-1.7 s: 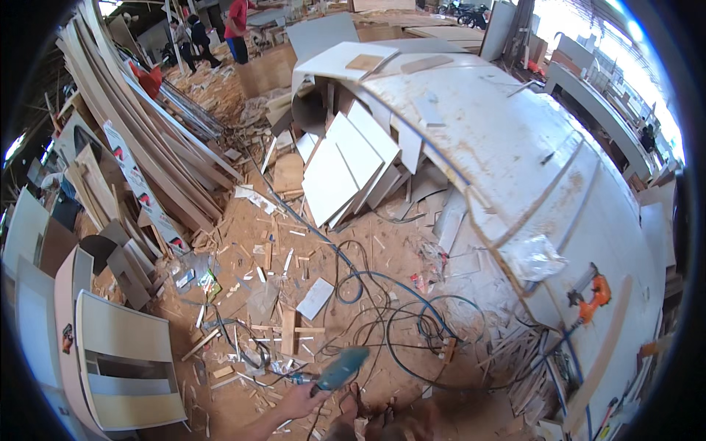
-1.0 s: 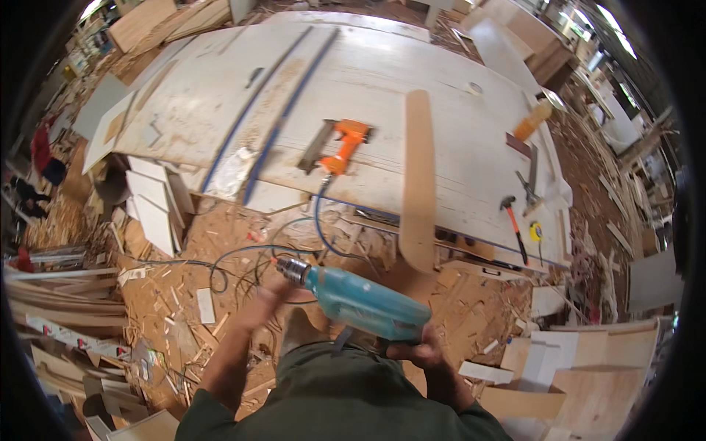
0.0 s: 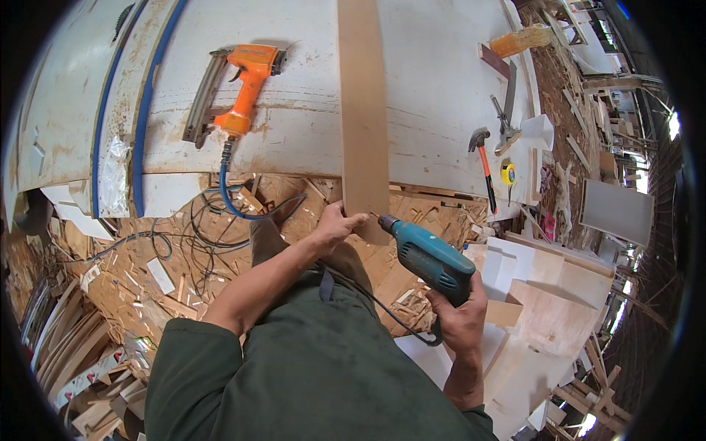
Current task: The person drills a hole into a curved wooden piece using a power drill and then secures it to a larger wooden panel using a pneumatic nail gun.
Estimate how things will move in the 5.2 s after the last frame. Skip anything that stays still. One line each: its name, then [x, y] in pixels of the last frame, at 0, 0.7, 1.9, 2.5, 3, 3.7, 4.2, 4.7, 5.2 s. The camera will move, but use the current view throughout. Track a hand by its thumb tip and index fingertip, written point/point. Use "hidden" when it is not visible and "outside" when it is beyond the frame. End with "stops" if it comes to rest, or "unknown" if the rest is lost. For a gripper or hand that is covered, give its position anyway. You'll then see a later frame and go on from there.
teal power drill: [432, 259] [435, 223] [517, 224] [499, 115] [413, 22] [401, 7] [463, 54] [449, 132] [459, 130]
curved wooden piece: [363, 110] [363, 116] [341, 81] [304, 112] [298, 148] [302, 150] [304, 144] [298, 108] [297, 103]
left hand: [366, 214]/[364, 208] [375, 209]/[374, 201] [395, 117]/[364, 82] [333, 142]/[301, 101] [343, 130]/[319, 92] [346, 134]/[322, 93] [345, 132]/[321, 93] [324, 135]/[302, 95] [322, 136]/[299, 95]
right hand: [431, 292]/[451, 262] [441, 258]/[458, 219] [511, 255]/[525, 233] [507, 141]/[508, 120] [424, 35]/[427, 28] [418, 23]/[422, 15] [471, 66]/[469, 68] [459, 146]/[468, 148] [417, 59]/[413, 62]

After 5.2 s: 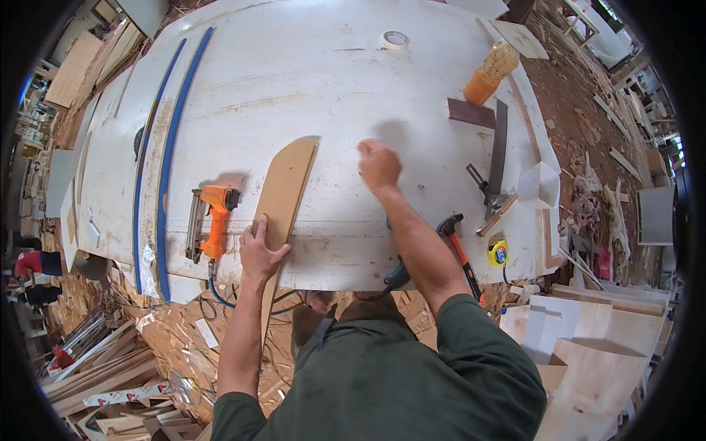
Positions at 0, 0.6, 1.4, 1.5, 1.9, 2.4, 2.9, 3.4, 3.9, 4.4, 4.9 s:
curved wooden piece: [276, 215] [260, 216] [273, 233] [270, 238] [264, 229] [261, 247] [263, 255] [263, 255] [265, 255] [285, 227] [282, 211]
curved wooden piece: hidden [289, 210] [430, 146] stops
left hand: [288, 249]/[263, 217] [274, 237]/[248, 202] [275, 316]/[229, 291] [269, 330]/[225, 305] [264, 320]/[226, 298] [245, 340]/[216, 330] [239, 366]/[224, 363] [243, 362]/[231, 359] [251, 356]/[238, 349] [272, 323]/[279, 320] [303, 321]/[260, 299]
right hand: [365, 154]/[364, 157] [427, 169]/[431, 165] [452, 179]/[455, 165] [451, 182]/[457, 166] [323, 269]/[329, 234] [335, 237]/[331, 230] [342, 225]/[343, 223] [337, 235]/[330, 228] [352, 252]/[355, 252] [397, 359]/[394, 363] [451, 243]/[478, 223]

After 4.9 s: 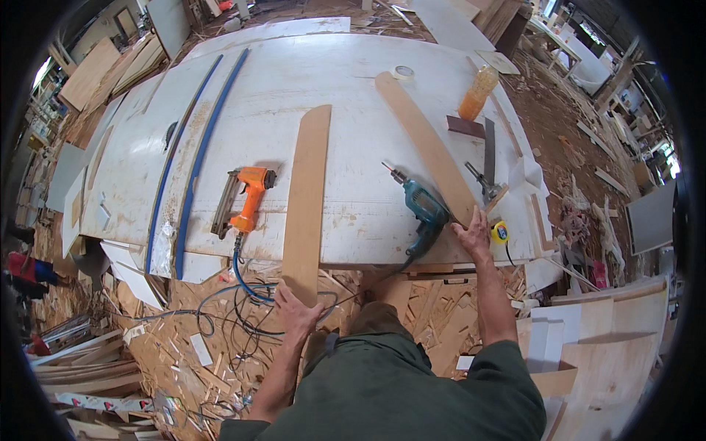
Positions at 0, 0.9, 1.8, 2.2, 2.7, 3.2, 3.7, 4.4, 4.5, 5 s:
curved wooden piece: [306, 204] [305, 188] [303, 188] [296, 183] [304, 188] [339, 167] [388, 197] [364, 192] [380, 177] [401, 143]
curved wooden piece: [429, 149] [376, 173] [344, 194] [367, 190] [355, 192] [357, 207] [340, 195] [376, 162] [392, 157] [413, 136]
left hand: [324, 304]/[281, 281] [328, 278]/[288, 261] [309, 273]/[286, 253] [298, 270]/[275, 249] [314, 277]/[281, 253] [348, 283]/[308, 254] [319, 268]/[330, 271] [330, 273]/[335, 276] [318, 275]/[323, 277] [292, 343]/[296, 350]
right hand: [456, 227]/[477, 208] [432, 237]/[393, 234] [389, 259]/[353, 258] [373, 291]/[394, 258] [361, 281]/[379, 258] [342, 253]/[346, 236] [390, 257]/[391, 242] [376, 238]/[379, 222] [403, 225]/[403, 209] [439, 180]/[449, 165]

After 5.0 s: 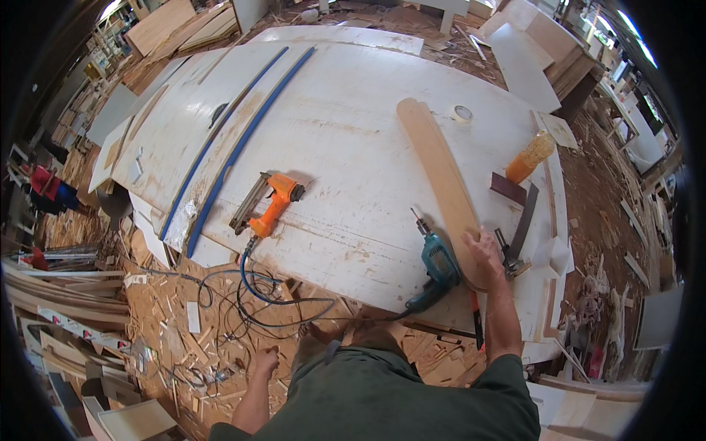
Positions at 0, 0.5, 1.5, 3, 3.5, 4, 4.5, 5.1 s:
curved wooden piece: [456, 185] [454, 171] hidden hidden hidden hidden hidden hidden
orange pneumatic nail gun: [271, 204] [271, 204] [173, 249] hidden hidden hidden hidden hidden
left hand: [277, 345]/[279, 352] [285, 320]/[279, 323] [130, 178]/[137, 186] [307, 340]/[304, 339] [363, 374]/[361, 371] outside outside outside
right hand: [466, 239]/[483, 226] [460, 247]/[483, 223] [310, 302]/[323, 289] outside [219, 416]/[214, 416] outside outside outside

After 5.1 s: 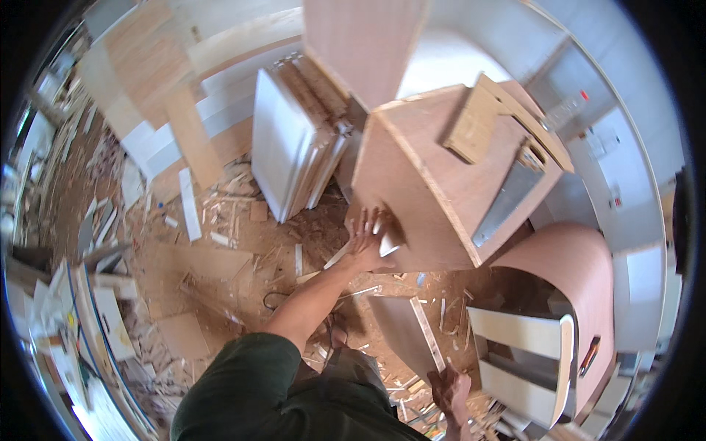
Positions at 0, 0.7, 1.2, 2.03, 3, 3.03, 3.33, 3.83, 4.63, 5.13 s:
curved wooden piece: [81, 378] [81, 378] [81, 378] [81, 378] [80, 378] [79, 379] [67, 395] [61, 390] hidden hidden
large plywood panel: [408, 334] [186, 368] [90, 396] hidden hidden hidden hidden hidden [114, 434] [115, 430]
left hand: [390, 262]/[379, 220] [133, 372]/[147, 368] unknown
right hand: [430, 373]/[440, 372] [221, 420]/[232, 401] [159, 396]/[151, 386] [119, 421]/[107, 417] [84, 376]/[71, 365] [83, 376]/[70, 365] [80, 382]/[65, 371] [103, 411]/[87, 390] [94, 402]/[81, 376] [99, 416]/[82, 389]

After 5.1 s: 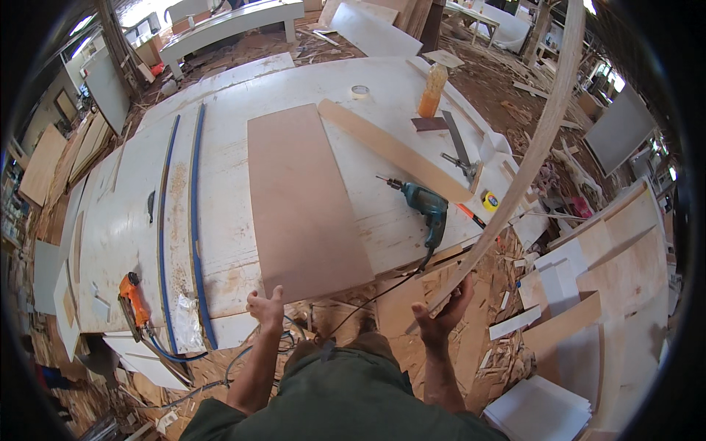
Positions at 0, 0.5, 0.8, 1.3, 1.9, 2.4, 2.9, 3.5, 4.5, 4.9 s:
curved wooden piece: [535, 160] [370, 293] [450, 304] [497, 316] [445, 306] [403, 303] [387, 306] [384, 296] [387, 294] [375, 293]
large plywood panel: [303, 198] [293, 217] [293, 217] [293, 217] [300, 212] [304, 183] [336, 175] [342, 162] [306, 207] [312, 211]
left hand: [280, 286]/[251, 290] [309, 340]/[266, 266] [379, 323]/[375, 300] [382, 336]/[378, 312] [249, 282]/[244, 280] [291, 199]/[288, 194] [365, 255]/[365, 257] [364, 265]/[382, 244] [278, 246]/[283, 225] [272, 270]/[285, 261]
right hand: [417, 306]/[464, 275] [466, 317]/[473, 299] [475, 320]/[483, 298] [570, 297]/[611, 280] [429, 306]/[516, 273] [387, 298]/[470, 262] [362, 297]/[419, 275] [361, 284]/[411, 257] [374, 291]/[421, 264] [374, 293]/[410, 245]

